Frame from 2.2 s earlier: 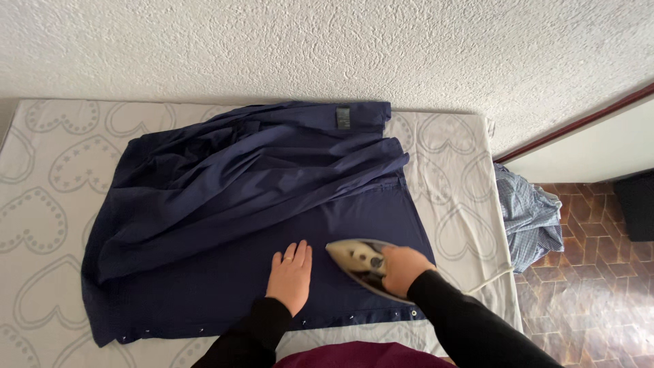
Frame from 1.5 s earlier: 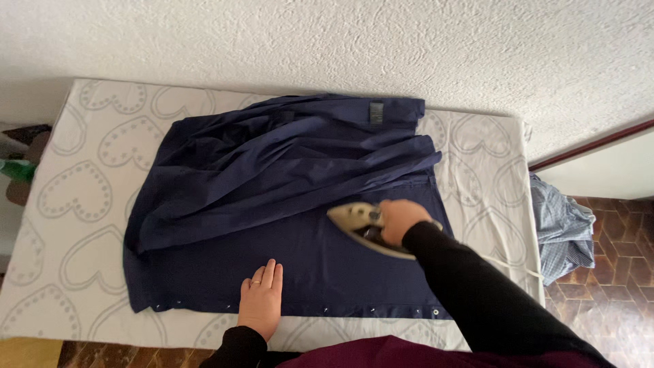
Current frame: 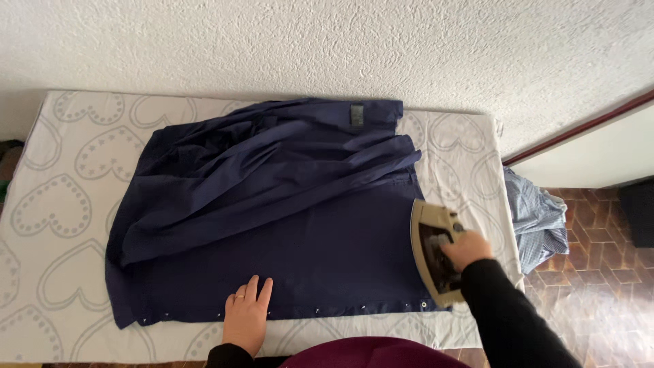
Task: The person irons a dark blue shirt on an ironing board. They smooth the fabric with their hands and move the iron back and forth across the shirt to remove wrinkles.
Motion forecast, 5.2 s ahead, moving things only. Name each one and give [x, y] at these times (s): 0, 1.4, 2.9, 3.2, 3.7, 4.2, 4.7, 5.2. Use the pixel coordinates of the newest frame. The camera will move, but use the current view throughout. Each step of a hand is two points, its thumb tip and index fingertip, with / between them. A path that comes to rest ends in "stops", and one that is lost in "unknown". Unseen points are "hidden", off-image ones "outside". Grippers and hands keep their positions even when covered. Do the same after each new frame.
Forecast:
beige steam iron: [438, 251] [432, 230] [429, 228] [419, 220] [411, 244] [402, 273] [379, 281] [349, 254]
left hand: [253, 308]/[268, 280] [277, 307]/[274, 276] [275, 312]/[269, 280] [274, 310]/[268, 280] [275, 312]/[269, 281] [271, 312]/[269, 284] [269, 314]/[267, 290] [266, 310]/[263, 286]
right hand: [441, 244]/[460, 252] [443, 225]/[452, 230] [438, 223]/[450, 223] [436, 221]/[437, 209] [428, 250]/[422, 235] [408, 292]/[420, 270] [389, 293]/[390, 277] [358, 257]/[358, 242]

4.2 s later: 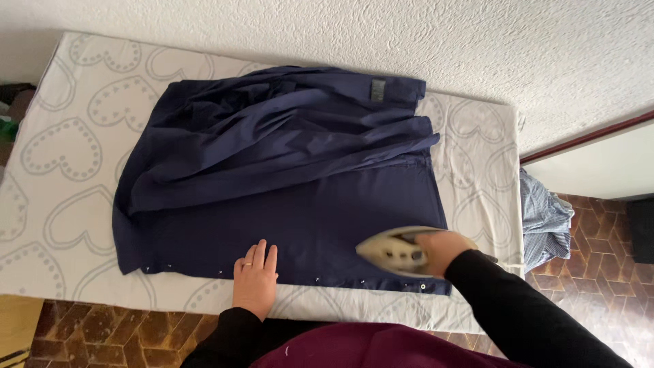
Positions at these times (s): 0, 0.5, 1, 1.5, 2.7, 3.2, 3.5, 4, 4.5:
beige steam iron: [407, 251] [384, 256] [358, 227] [354, 194] [317, 186] [300, 247] [293, 234] [275, 249] [254, 255]
left hand: [274, 275]/[274, 248] [271, 276]/[272, 253] [268, 273]/[268, 249] [257, 273]/[259, 254] [239, 200]/[250, 178] [209, 242]/[208, 219] [191, 263]/[195, 244] [191, 292]/[193, 264] [177, 297]/[178, 267]
right hand: [411, 270]/[426, 251] [393, 269]/[395, 254] [366, 230]/[367, 216] [365, 186]/[368, 176] [328, 183]/[333, 176] [307, 253]/[311, 238] [299, 238]/[306, 225] [286, 251]/[283, 243] [268, 252]/[265, 248]

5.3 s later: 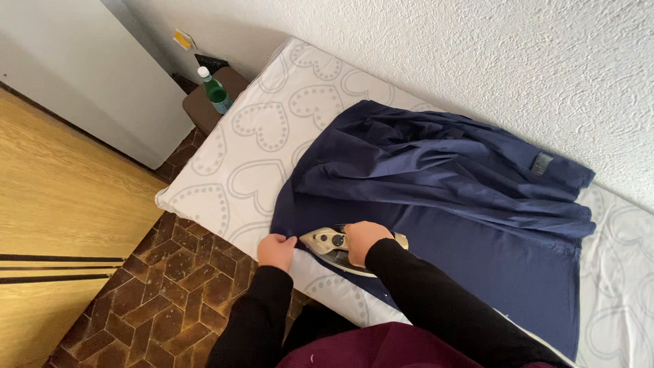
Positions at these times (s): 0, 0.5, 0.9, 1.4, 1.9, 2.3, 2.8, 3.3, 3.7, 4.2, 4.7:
beige steam iron: [347, 248] [345, 228] [340, 226] [354, 217] [389, 260] [424, 229] [430, 290] [488, 268] [496, 262] [478, 255] [486, 308]
left hand: [297, 240]/[287, 240] [291, 243]/[276, 234] [291, 244]/[296, 228] [290, 245]/[297, 228] [339, 263]/[334, 237] [339, 269]/[335, 239] [338, 268]/[339, 237] [367, 274]/[380, 252] [390, 294]/[394, 258] stops
right hand: [354, 245]/[352, 241] [352, 220]/[354, 216] [347, 218]/[351, 219] [361, 206]/[366, 204] [402, 259]/[403, 250] [436, 222]/[439, 213] [444, 300]/[449, 286] [507, 268]/[508, 261] [513, 262]/[514, 256] [497, 256]/[488, 240] [505, 320]/[503, 304]

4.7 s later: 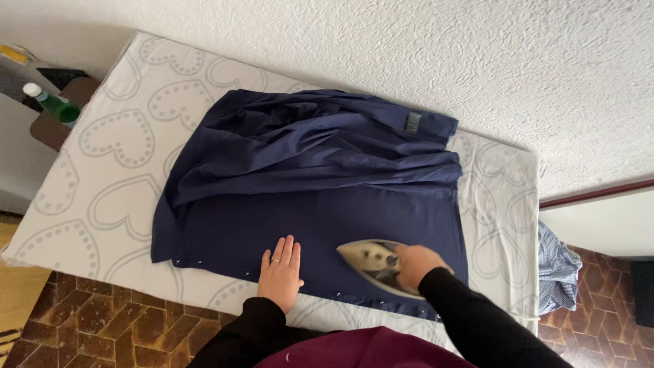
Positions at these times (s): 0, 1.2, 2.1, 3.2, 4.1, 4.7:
beige steam iron: [386, 267] [457, 288] [464, 244] [469, 249] [470, 278] [463, 247]
left hand: [301, 282]/[297, 244] [354, 288]/[362, 248] [352, 291]/[362, 244] [352, 291]/[361, 245] [356, 272]/[367, 252] [370, 298]/[375, 293]
right hand: [402, 273]/[400, 259] [472, 291]/[478, 289] [478, 241]/[482, 246] [483, 250]/[487, 255] [486, 280]/[492, 280] [480, 244]/[485, 247]

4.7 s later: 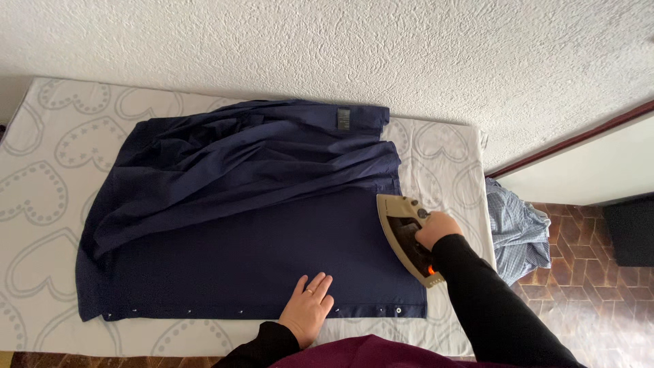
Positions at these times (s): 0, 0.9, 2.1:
beige steam iron: [410, 237] [452, 236] [463, 214]
dark blue shirt: [255, 212] [250, 211] [235, 204]
left hand: [321, 310]/[326, 303] [296, 307]/[297, 300] [304, 270]/[311, 267]
right hand: [424, 231]/[431, 232] [457, 233]/[470, 232] [454, 231]/[486, 224]

